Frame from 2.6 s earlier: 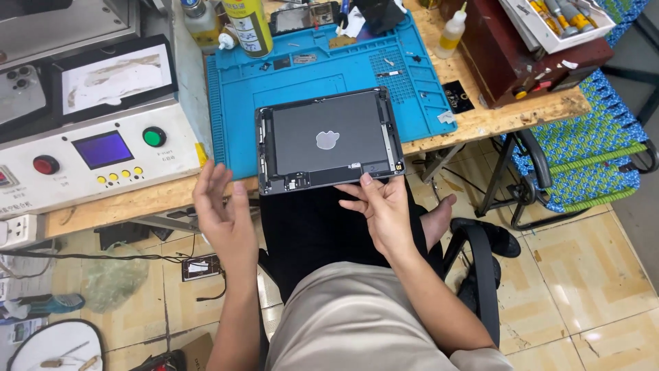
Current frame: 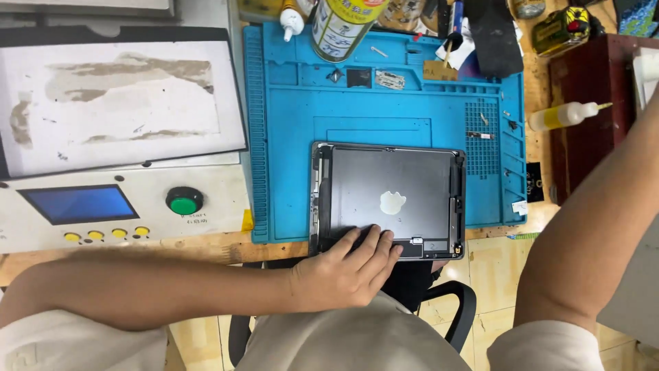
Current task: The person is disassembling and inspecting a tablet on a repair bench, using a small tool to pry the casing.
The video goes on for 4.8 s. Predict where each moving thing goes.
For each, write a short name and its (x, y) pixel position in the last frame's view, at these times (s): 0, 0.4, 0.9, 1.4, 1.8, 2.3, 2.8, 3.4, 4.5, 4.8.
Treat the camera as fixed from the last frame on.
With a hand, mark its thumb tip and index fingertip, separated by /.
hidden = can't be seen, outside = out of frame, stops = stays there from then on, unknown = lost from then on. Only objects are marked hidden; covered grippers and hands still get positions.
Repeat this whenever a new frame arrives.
black-handled metal pry tool: hidden (382, 175) (373, 174) (371, 175) (371, 176) stops
right hand: (604, 68)/(604, 60) (385, 190)/(370, 159) (377, 187)/(358, 158) (374, 188)/(354, 157) (375, 189)/(355, 158) stops

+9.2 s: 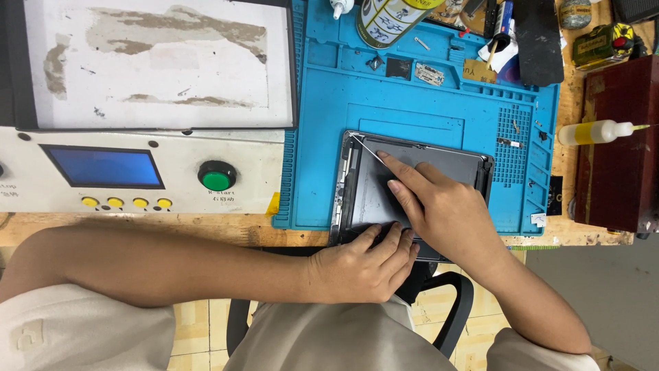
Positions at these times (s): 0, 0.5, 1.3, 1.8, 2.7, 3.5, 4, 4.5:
black-handled metal pry tool: (394, 174) (393, 174) (414, 175) outside outside (506, 278) (497, 291) (501, 281)
left hand: (404, 261)/(412, 246) (403, 261)/(411, 246) (412, 262)/(418, 248) (451, 356)/(458, 351) outside (303, 306)/(300, 305) (225, 293)/(224, 293) (222, 296)/(218, 287)
right hand: (393, 187)/(382, 153) (391, 187)/(380, 153) (411, 182)/(394, 155) outside/(497, 355) outside/(454, 361) (502, 293)/(499, 261) (494, 287)/(504, 280) (497, 280)/(503, 278)

